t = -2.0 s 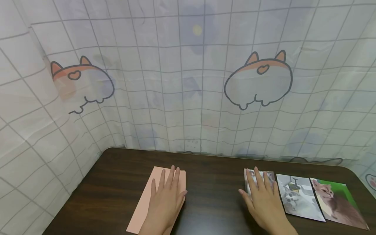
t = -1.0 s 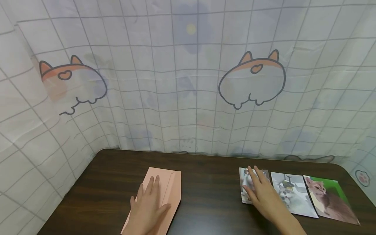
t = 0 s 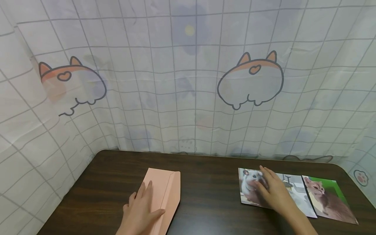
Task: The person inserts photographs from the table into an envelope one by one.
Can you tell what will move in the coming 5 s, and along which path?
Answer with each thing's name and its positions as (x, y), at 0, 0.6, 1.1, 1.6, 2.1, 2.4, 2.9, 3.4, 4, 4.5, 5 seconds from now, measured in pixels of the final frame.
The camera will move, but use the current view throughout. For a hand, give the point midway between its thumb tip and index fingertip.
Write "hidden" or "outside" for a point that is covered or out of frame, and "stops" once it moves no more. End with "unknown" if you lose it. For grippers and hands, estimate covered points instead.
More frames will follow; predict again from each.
pink envelope: (153, 203) (153, 203) (153, 203) (154, 202) (155, 202) (156, 201) (157, 200) (157, 199) (158, 198) (160, 195) (163, 192)
left hand: (159, 191) (157, 194) (153, 193) (153, 194) (154, 193) (153, 193) (153, 193) (154, 193) (154, 189) (155, 186) (157, 182)
right hand: (254, 172) (259, 170) (261, 169) (261, 169) (261, 169) (262, 170) (263, 169) (265, 169) (265, 170) (265, 169) (263, 167)

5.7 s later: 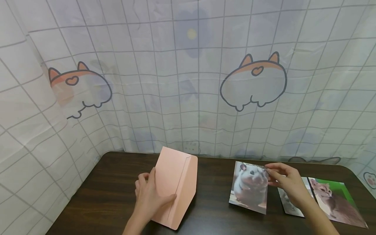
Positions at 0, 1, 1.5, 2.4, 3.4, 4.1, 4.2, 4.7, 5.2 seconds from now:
pink envelope: (173, 188) (181, 183) (184, 181) (189, 179) (195, 181) (196, 182) (196, 182) (197, 182) (199, 183)
hamster photograph: (250, 186) (242, 186) (240, 186) (234, 187) (228, 188) (223, 187) stops
left hand: (167, 178) (173, 175) (175, 173) (181, 171) (186, 172) (189, 173) (189, 173) (190, 174) (192, 175)
right hand: (262, 167) (255, 166) (252, 164) (248, 165) (241, 166) (237, 165) stops

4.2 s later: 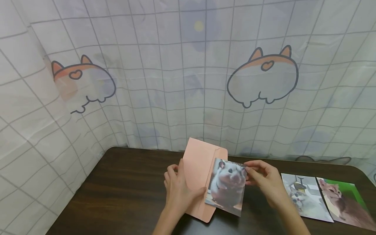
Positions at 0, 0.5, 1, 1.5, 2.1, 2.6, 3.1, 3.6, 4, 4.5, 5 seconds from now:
pink envelope: (200, 180) (202, 180) (204, 181) (205, 181) (206, 182) (207, 183) (207, 182) (210, 183) (213, 184) (217, 186) (222, 188)
left hand: (193, 171) (194, 171) (196, 172) (197, 173) (199, 173) (199, 174) (198, 173) (199, 174) (201, 174) (204, 176) (210, 178)
right hand: (242, 164) (242, 164) (242, 164) (242, 164) (241, 164) (238, 166) (235, 167) stops

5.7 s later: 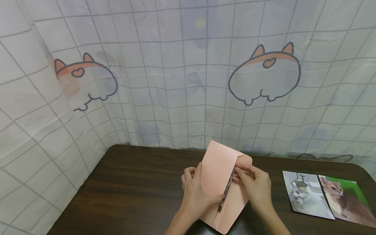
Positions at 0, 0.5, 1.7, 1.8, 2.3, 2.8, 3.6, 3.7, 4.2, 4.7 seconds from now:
pink envelope: (223, 187) (222, 185) (219, 178) (218, 178) (217, 178) stops
hamster photograph: (227, 189) (226, 189) (225, 179) (224, 178) (222, 178) stops
left hand: (211, 176) (211, 177) (205, 175) (204, 175) (202, 175) (202, 174) (200, 174) stops
right hand: (233, 164) (233, 166) (245, 158) (247, 158) (254, 154) (266, 153) (279, 159) (281, 159) (290, 160) (299, 161)

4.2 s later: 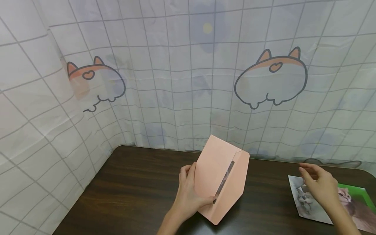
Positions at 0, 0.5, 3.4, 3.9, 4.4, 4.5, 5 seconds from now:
gray and white cat photograph: (313, 200) (313, 200) (311, 203) (306, 196) (297, 188) (295, 188) (291, 189)
right hand: (296, 164) (305, 166) (318, 176) (313, 170) (307, 165) (306, 165) (302, 166)

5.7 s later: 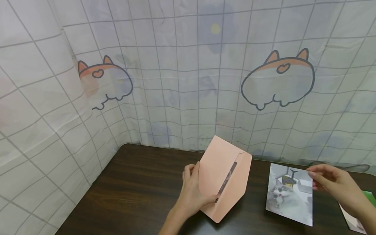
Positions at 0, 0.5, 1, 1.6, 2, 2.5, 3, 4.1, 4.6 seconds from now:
gray and white cat photograph: (290, 193) (285, 193) (280, 194) (274, 194) (266, 193) (259, 193) (255, 192) (251, 192) (248, 192)
right hand: (300, 172) (297, 172) (292, 172) (285, 170) (278, 169) (270, 168) (265, 167) (261, 168) (259, 168)

